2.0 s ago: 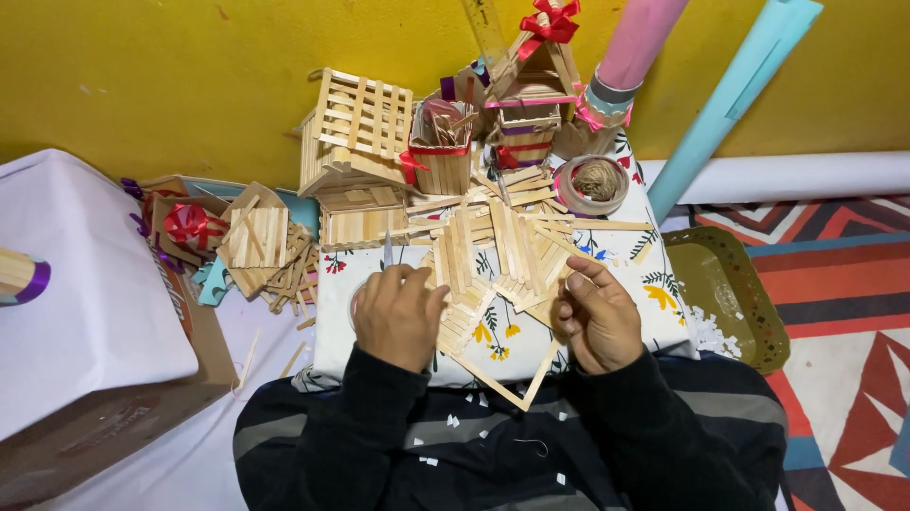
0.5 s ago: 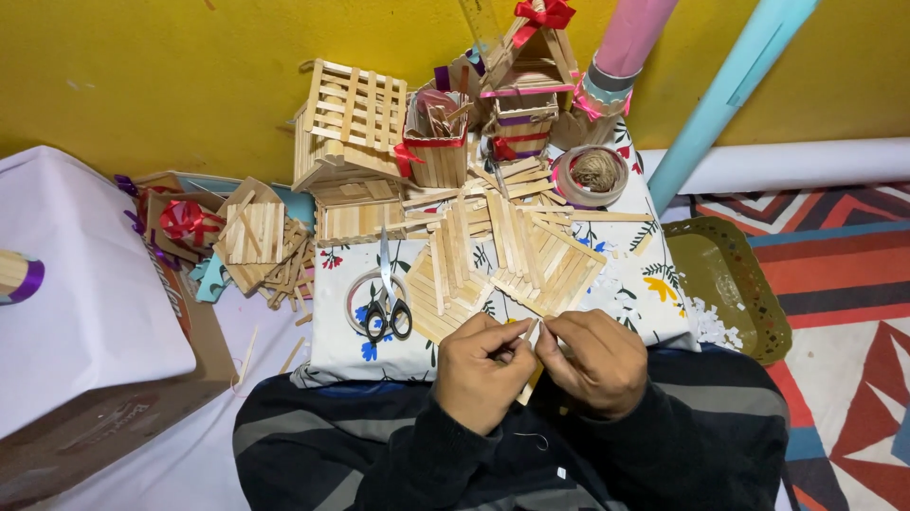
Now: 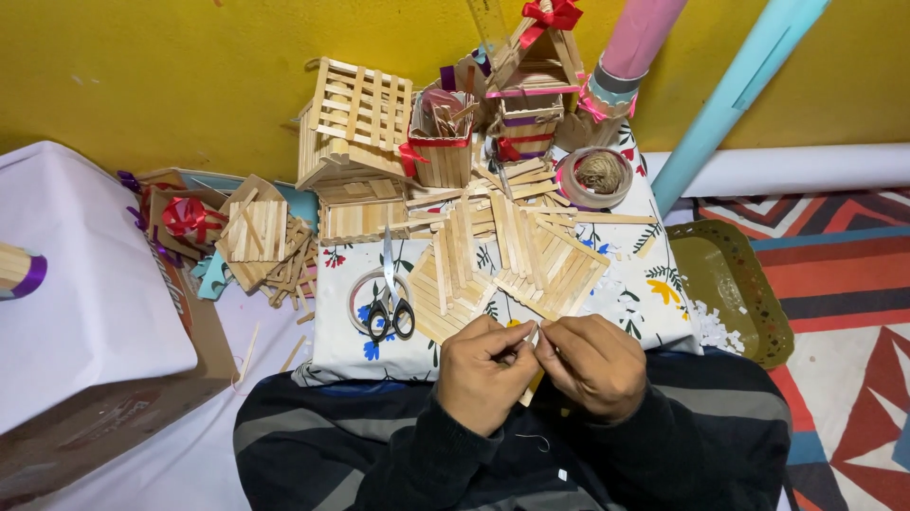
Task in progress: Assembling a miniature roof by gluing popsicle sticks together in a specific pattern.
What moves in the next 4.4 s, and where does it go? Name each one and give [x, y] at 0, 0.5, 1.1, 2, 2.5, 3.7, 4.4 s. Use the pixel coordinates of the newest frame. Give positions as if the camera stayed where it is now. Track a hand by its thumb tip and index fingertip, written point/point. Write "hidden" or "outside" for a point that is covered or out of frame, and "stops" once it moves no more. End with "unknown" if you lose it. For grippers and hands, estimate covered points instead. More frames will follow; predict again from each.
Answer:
short popsicle stick piece: [533, 338] [530, 335] [529, 347] [508, 330] [505, 343] [523, 375] [514, 378]
left hand: [528, 348]/[533, 326] [530, 351]/[533, 326] [523, 358]/[531, 345] [497, 335]/[488, 305] [498, 345]/[483, 303] [521, 355]/[526, 346] [513, 356]/[516, 354]
right hand: [541, 335]/[547, 331] [550, 347]/[535, 321] [547, 346]/[534, 330] [534, 347]/[532, 338] [541, 345]/[541, 320] [527, 339]/[521, 316] [541, 329]/[534, 332]

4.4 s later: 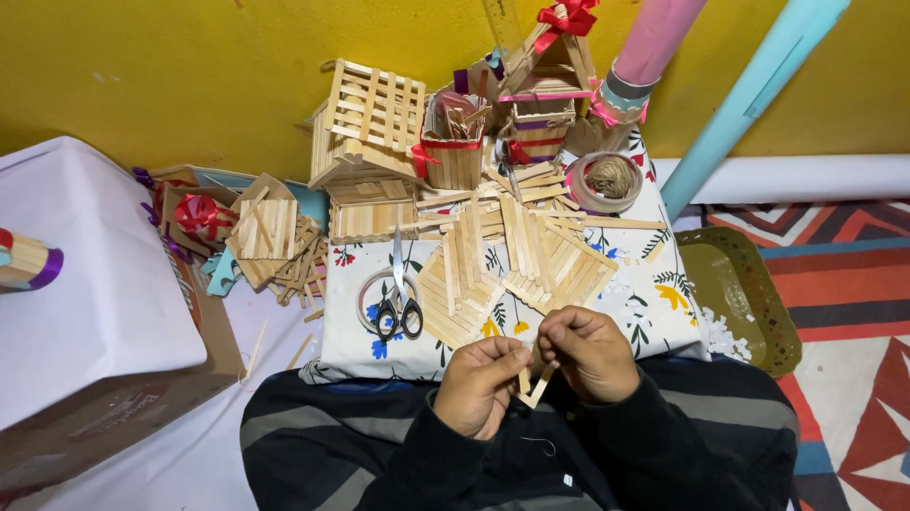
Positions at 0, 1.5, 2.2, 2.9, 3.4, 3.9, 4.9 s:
short popsicle stick piece: [523, 378] [515, 382] [516, 355] [521, 359] [522, 365] [521, 359] [539, 370]
left hand: [523, 356]/[526, 354] [522, 356]/[522, 364] [506, 347]/[515, 335] [515, 350]/[522, 343] [523, 356]/[532, 348] [516, 351]/[523, 346] [534, 369]/[501, 369]
right hand: [552, 329]/[544, 332] [541, 367]/[546, 319] [550, 339]/[542, 342] [537, 346]/[533, 352] [534, 351]/[536, 353] [550, 331]/[528, 335] [544, 349]/[528, 338]

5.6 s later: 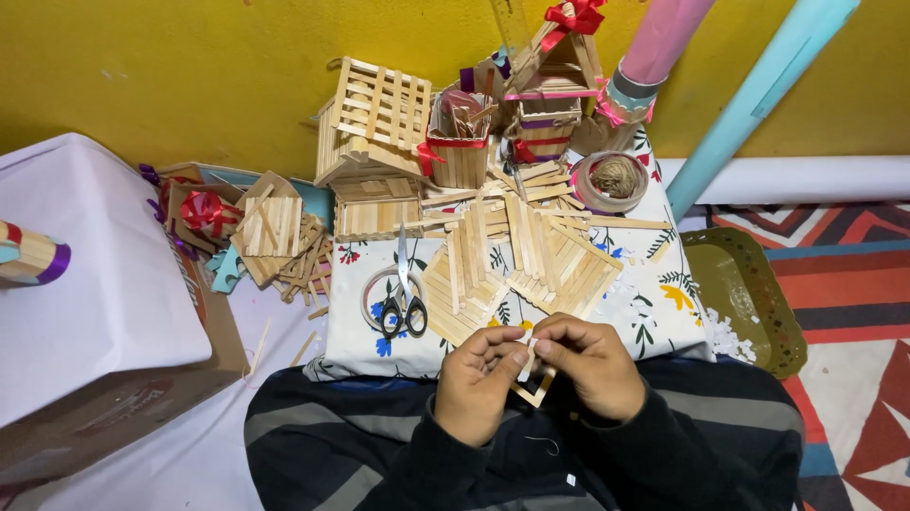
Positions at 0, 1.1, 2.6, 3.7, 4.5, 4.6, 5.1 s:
short popsicle stick piece: [528, 361] [525, 354] [534, 364] [534, 361] [534, 361] [526, 360] [493, 323]
left hand: [522, 359]/[524, 335] [519, 352]/[523, 340] [535, 363]/[538, 354] [532, 359]/[533, 347] [530, 362]/[534, 329] [524, 356]/[532, 332] [481, 328]/[480, 317]
right hand: [539, 348]/[532, 349] [542, 344]/[530, 329] [545, 355]/[539, 350] [540, 354]/[542, 347] [560, 341]/[558, 339] [577, 324]/[574, 323] [644, 292]/[646, 278]

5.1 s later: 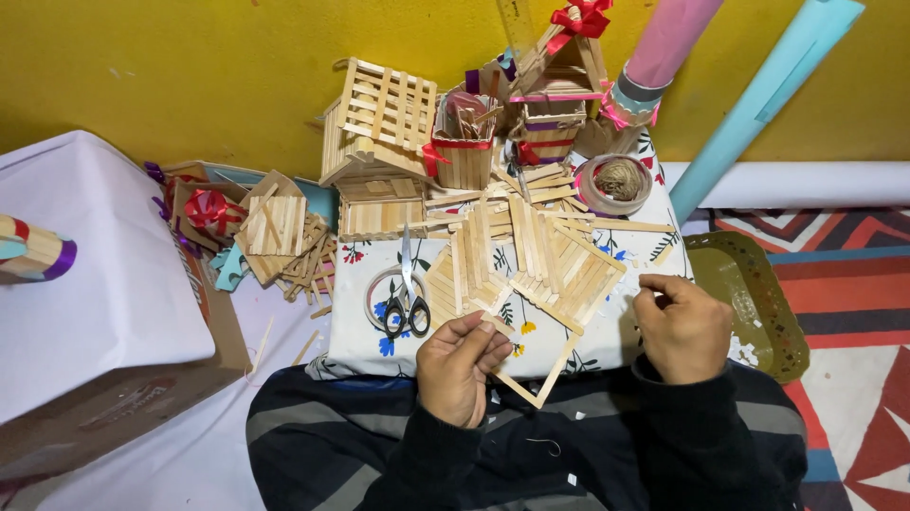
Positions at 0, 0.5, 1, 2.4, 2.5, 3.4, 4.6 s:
short popsicle stick piece: [496, 324] [494, 321] [514, 339] [541, 347] stops
left hand: [485, 328]/[483, 318] [483, 328]/[480, 316] [507, 344]/[493, 307] [536, 362]/[545, 348] [540, 355]/[542, 350] [532, 360]/[540, 348] [544, 368]/[543, 352]
right hand: [647, 295]/[649, 281] [567, 333]/[557, 310] [529, 356]/[527, 343] [554, 334]/[537, 341] [557, 334]/[539, 338] [551, 347]/[547, 334] [549, 353]/[543, 344]

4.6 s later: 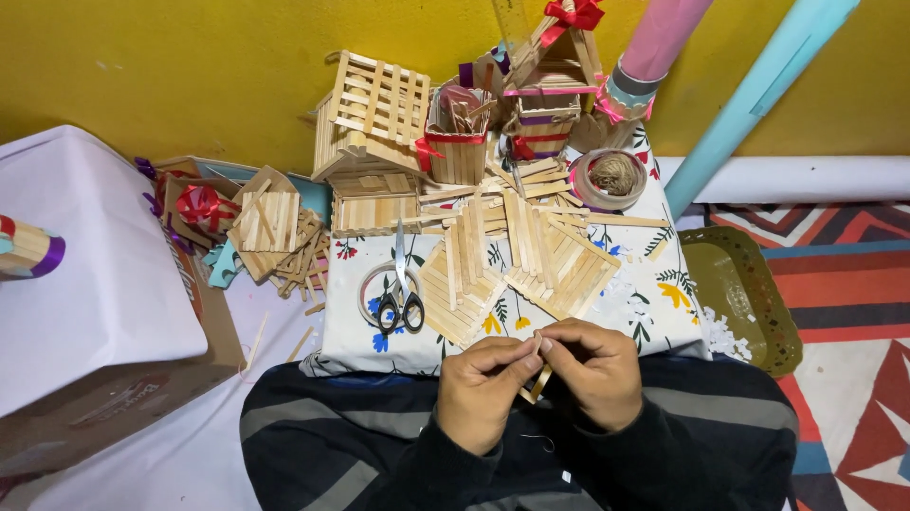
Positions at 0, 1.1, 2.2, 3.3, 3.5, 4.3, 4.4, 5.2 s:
short popsicle stick piece: [535, 345] [539, 347] [537, 353] [544, 370] [551, 373] [534, 356] [534, 353] [523, 349]
left hand: [538, 363]/[537, 347] [537, 364]/[540, 347] [534, 365]/[539, 351] [537, 378]/[543, 371] [544, 377]/[548, 373] [528, 362]/[537, 360] [526, 360]/[534, 356] [529, 359]/[528, 337]
right hand: [543, 348]/[537, 340] [547, 345]/[544, 347] [550, 349]/[546, 349] [554, 378]/[551, 365] [559, 378]/[555, 364] [556, 343]/[531, 336] [550, 345]/[540, 343] [548, 353]/[540, 340]

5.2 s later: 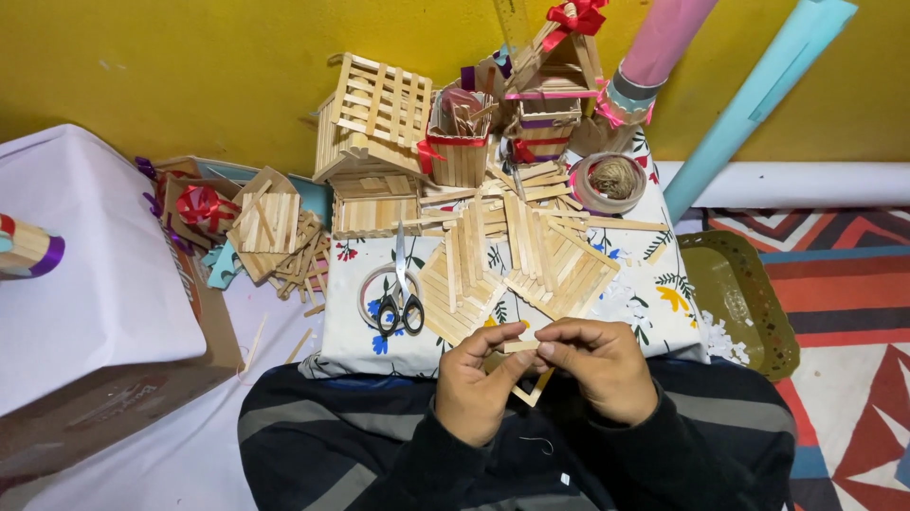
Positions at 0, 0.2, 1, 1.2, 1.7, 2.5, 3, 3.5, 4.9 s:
short popsicle stick piece: [522, 346] [522, 344] [526, 347] [527, 346] [526, 344] [535, 354] [527, 345] [535, 347] [500, 335]
left hand: [529, 356]/[527, 335] [531, 354]/[532, 342] [541, 362]/[539, 340] [541, 363]/[538, 342] [534, 356]/[531, 335] [547, 367]/[543, 348] [539, 361]/[531, 338] [545, 361]/[545, 349] [502, 344]/[497, 331]
right hand: [547, 351]/[539, 338] [551, 347]/[537, 334] [544, 350]/[540, 335] [550, 352]/[542, 334] [548, 349]/[553, 326] [538, 353]/[547, 343] [548, 347]/[552, 340] [553, 345]/[550, 337] [584, 321]/[580, 325]

